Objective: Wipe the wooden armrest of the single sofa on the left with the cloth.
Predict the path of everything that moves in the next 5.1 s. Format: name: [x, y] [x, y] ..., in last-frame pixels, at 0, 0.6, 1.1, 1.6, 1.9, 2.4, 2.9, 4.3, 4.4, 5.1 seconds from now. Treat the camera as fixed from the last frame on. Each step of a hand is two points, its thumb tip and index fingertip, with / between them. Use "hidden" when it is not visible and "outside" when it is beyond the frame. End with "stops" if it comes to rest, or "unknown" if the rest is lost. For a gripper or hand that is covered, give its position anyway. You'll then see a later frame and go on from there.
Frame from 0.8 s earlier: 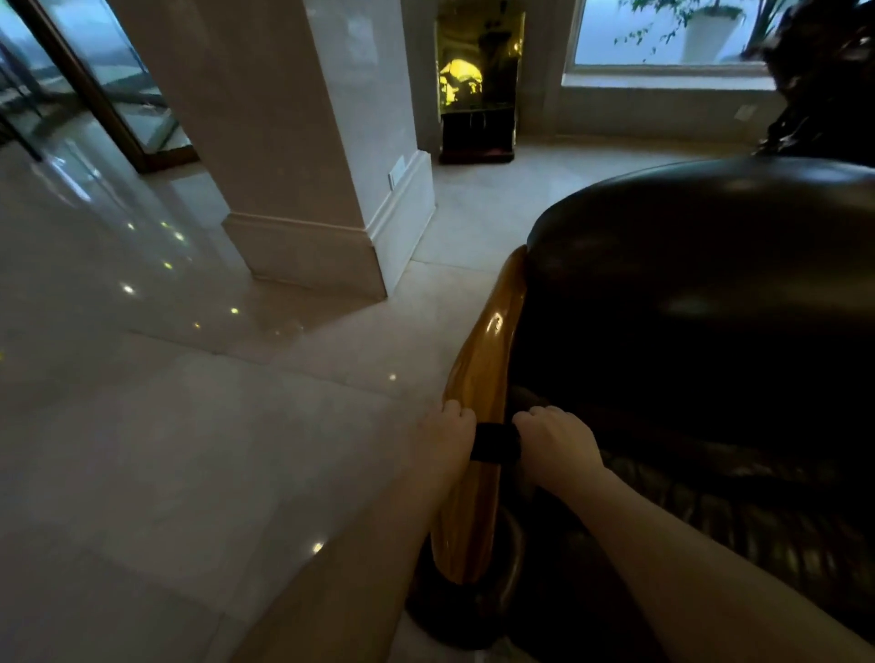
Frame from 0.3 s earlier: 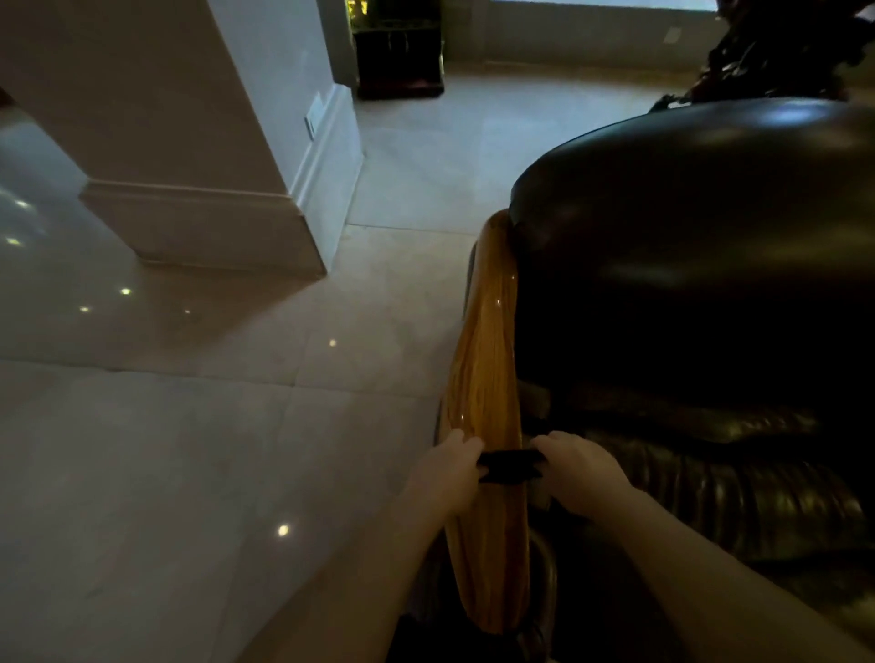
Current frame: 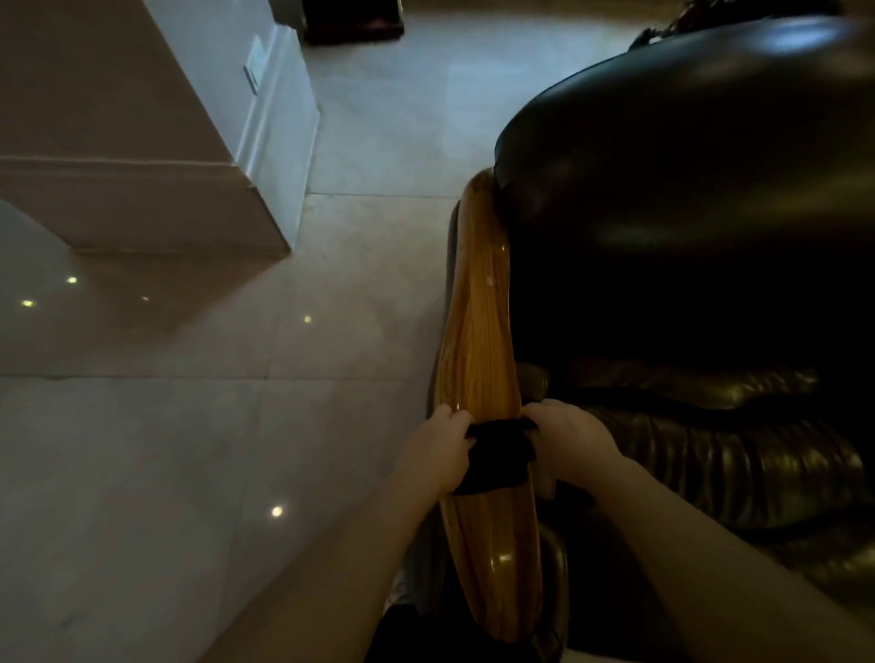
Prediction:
black folded cloth: [496, 454] [490, 407] [486, 406] [489, 357] [487, 310] [485, 287] [486, 321] [489, 412] [487, 412] [558, 359]
left hand: [472, 437]/[469, 435] [469, 370]/[449, 348] [473, 371]/[443, 347] [479, 319]/[449, 295] [481, 269]/[449, 250] [481, 247]/[451, 231] [484, 286]/[451, 262] [486, 379]/[450, 334] [483, 376]/[458, 337] [539, 354]/[540, 341]
right hand: [526, 427]/[515, 420] [506, 366]/[523, 345] [495, 380]/[524, 358] [497, 324]/[523, 306] [494, 279]/[523, 264] [496, 255]/[527, 244] [495, 292]/[522, 276] [493, 374]/[520, 332] [501, 368]/[515, 326] [597, 359]/[588, 351]

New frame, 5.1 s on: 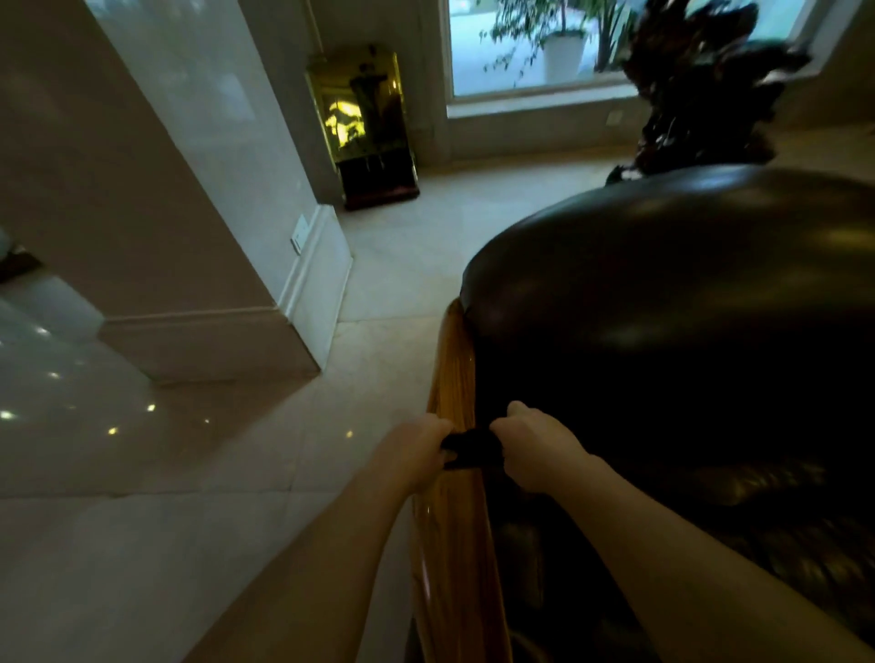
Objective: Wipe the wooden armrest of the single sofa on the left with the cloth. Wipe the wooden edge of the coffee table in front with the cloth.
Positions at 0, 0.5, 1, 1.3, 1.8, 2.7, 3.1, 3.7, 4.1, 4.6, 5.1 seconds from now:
black folded cloth: [470, 448] [547, 421] outside hidden hidden hidden hidden hidden hidden hidden hidden
left hand: [453, 445]/[459, 434] [515, 401]/[520, 391] outside unknown
right hand: [501, 447]/[495, 441] [593, 404]/[598, 411] outside unknown

